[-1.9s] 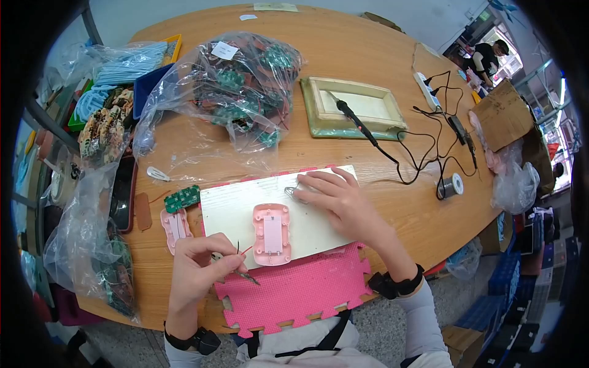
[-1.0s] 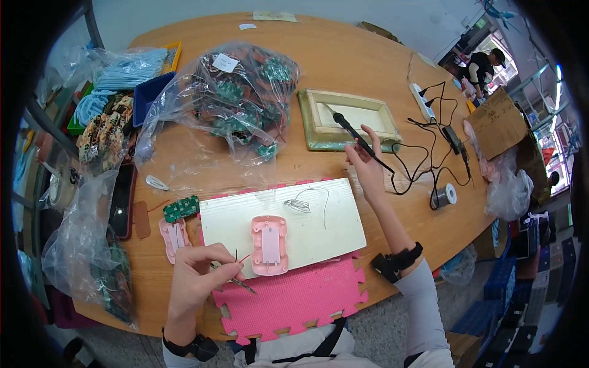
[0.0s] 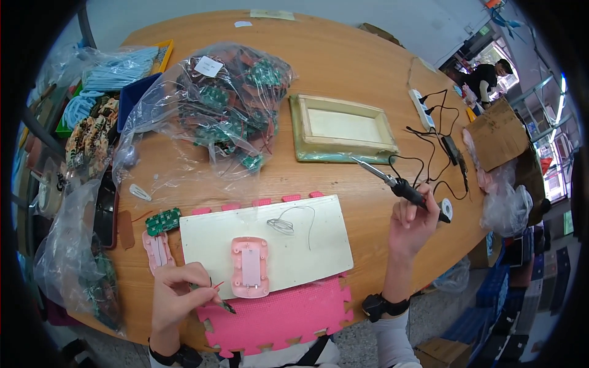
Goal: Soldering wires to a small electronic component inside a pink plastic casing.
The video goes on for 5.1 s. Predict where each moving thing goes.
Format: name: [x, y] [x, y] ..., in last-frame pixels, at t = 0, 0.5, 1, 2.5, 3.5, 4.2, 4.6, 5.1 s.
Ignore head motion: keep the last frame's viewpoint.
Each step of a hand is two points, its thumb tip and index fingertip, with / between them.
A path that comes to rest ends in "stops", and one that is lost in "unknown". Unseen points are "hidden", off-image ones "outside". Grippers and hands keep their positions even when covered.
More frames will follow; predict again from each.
black soldering iron with silver shaft: [405, 190] [374, 271] [359, 288] [350, 291] [361, 284] [352, 285] [352, 285] [380, 251]
left hand: [211, 294]/[211, 291] [226, 301]/[224, 298] stops
right hand: [433, 195]/[423, 192] [402, 279]/[402, 277] [375, 303]/[379, 297] [365, 308]/[368, 303] [380, 302]/[383, 295] [371, 301]/[375, 294] [372, 303]/[374, 296] [409, 257]/[409, 256]

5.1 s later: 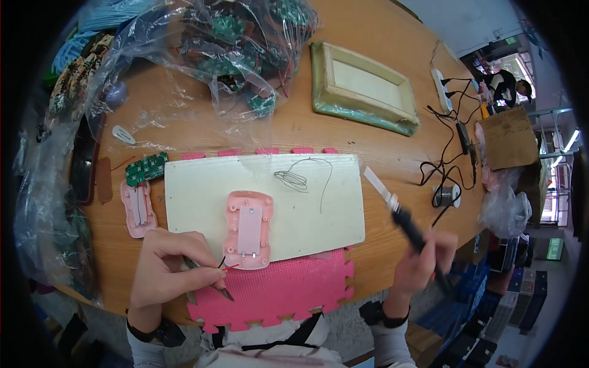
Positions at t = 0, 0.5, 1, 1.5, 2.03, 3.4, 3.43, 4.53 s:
black soldering iron with silver shaft: [408, 228] [372, 88] [375, 101] stops
small circuit board with red and black wires: [210, 280] [205, 275] [204, 269] [164, 304] [162, 297] hidden hidden hidden
left hand: [219, 278]/[219, 273] [219, 263]/[223, 261] [213, 241]/[219, 238] [160, 278]/[164, 280] [141, 271]/[147, 277] [125, 269]/[130, 291] [127, 270]/[131, 292] [125, 280]/[123, 291]
right hand: [428, 240]/[427, 239] [397, 105]/[382, 101] [405, 193]/[402, 178] [277, 349]/[274, 348] [257, 325]/[253, 331] [247, 326]/[245, 331] [255, 329]/[250, 332] [451, 180]/[465, 183]

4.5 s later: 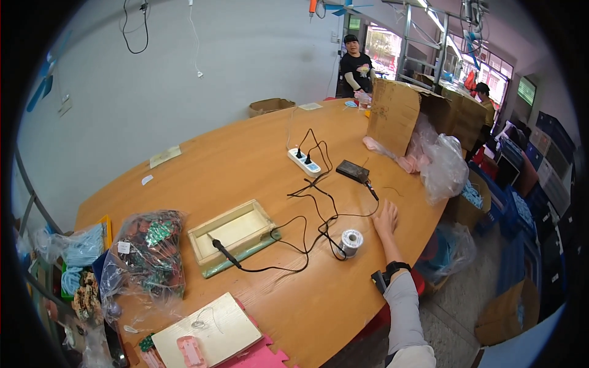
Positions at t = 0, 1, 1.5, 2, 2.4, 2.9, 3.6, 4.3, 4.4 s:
black soldering iron with tarnished shaft: [373, 192] [375, 190] [378, 194] [376, 199] [379, 203] [379, 209] [367, 212] [221, 345] [227, 326]
right hand: [373, 210]/[387, 198] [380, 191]/[380, 192] [381, 192]/[382, 195] [381, 204]/[384, 207] [387, 207]/[387, 210] [390, 212]/[390, 214] [396, 225]/[388, 222] [268, 347]/[267, 339] [269, 324]/[269, 317]

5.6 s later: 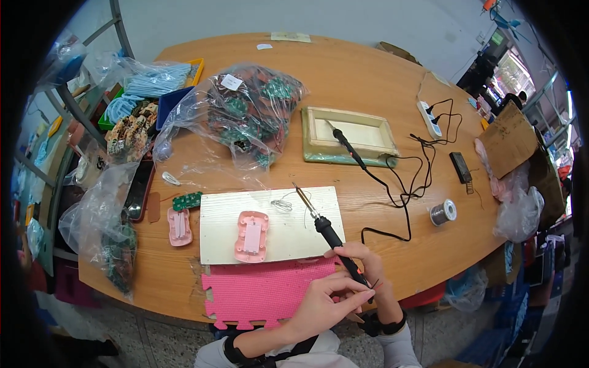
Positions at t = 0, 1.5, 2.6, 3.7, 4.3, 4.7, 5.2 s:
black soldering iron with tarnished shaft: [329, 236] [358, 234] [372, 242] [380, 231] [385, 233] [358, 251] [363, 250]
small circuit board with red and black wires: [354, 301] [380, 299] [258, 312] [258, 311] [251, 313] stops
left hand: [368, 295]/[370, 293] [393, 297]/[396, 297] [266, 306]/[270, 307] [262, 306]/[264, 305] [258, 304]/[259, 304] stops
right hand: [343, 267]/[337, 246] [363, 246]/[375, 243] [395, 239]/[387, 238] [402, 216]/[384, 226] [406, 218]/[387, 229] [386, 248]/[375, 249] [393, 241]/[380, 247]

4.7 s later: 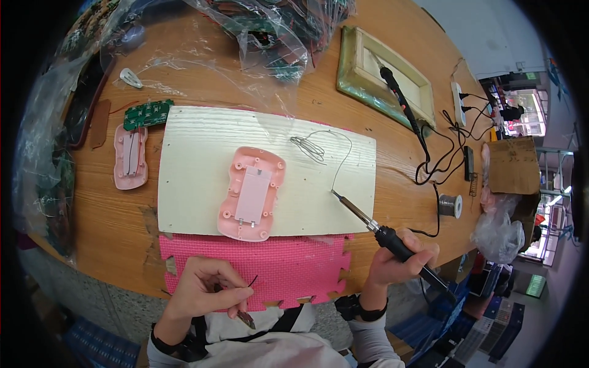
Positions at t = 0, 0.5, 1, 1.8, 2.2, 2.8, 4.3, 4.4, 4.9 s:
black soldering iron with tarnished shaft: [391, 241] [393, 238] [395, 233] [373, 256] [356, 258] [352, 254] [358, 258] [355, 258] [352, 255]
small circuit board with red and black wires: [235, 305] [235, 306] [235, 305] [233, 273] [236, 271] [233, 269] [239, 282] stops
left hand: [246, 293]/[244, 292] [243, 292]/[241, 292] [243, 291]/[241, 291] [238, 250]/[239, 252] [240, 247]/[246, 248] stops
right hand: [431, 253]/[409, 243] [436, 244]/[412, 241] [435, 235]/[411, 234] [424, 268]/[400, 238] [408, 276]/[387, 244] [396, 274]/[385, 238] [410, 276]/[390, 244] [412, 273]/[386, 245] [402, 284]/[390, 241]

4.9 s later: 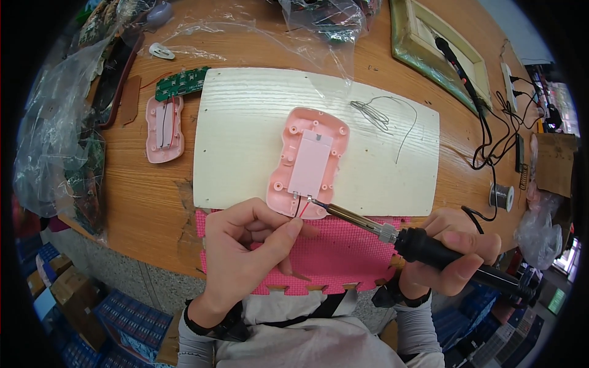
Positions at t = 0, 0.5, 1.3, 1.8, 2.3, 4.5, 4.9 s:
black soldering iron with tarnished shaft: [417, 246] [417, 243] [432, 225] [423, 234] [422, 240] [422, 247] [425, 249]
small circuit board with red and black wires: [283, 267] [276, 249] [281, 250] [281, 252] [281, 253] hidden [285, 259]
pink plastic casing: [308, 163] [308, 163] [326, 176] [330, 181] [330, 183] hidden [336, 190]
left hand: [292, 224]/[293, 228] [293, 221]/[300, 222] [298, 234]/[303, 233] [302, 237]/[304, 240] [305, 238]/[304, 243] unknown
right hand: [467, 286]/[458, 232] [474, 271]/[455, 231] [490, 214]/[464, 213] [479, 226]/[456, 223] [473, 238]/[457, 233] [467, 243]/[455, 230] [475, 246]/[458, 238]

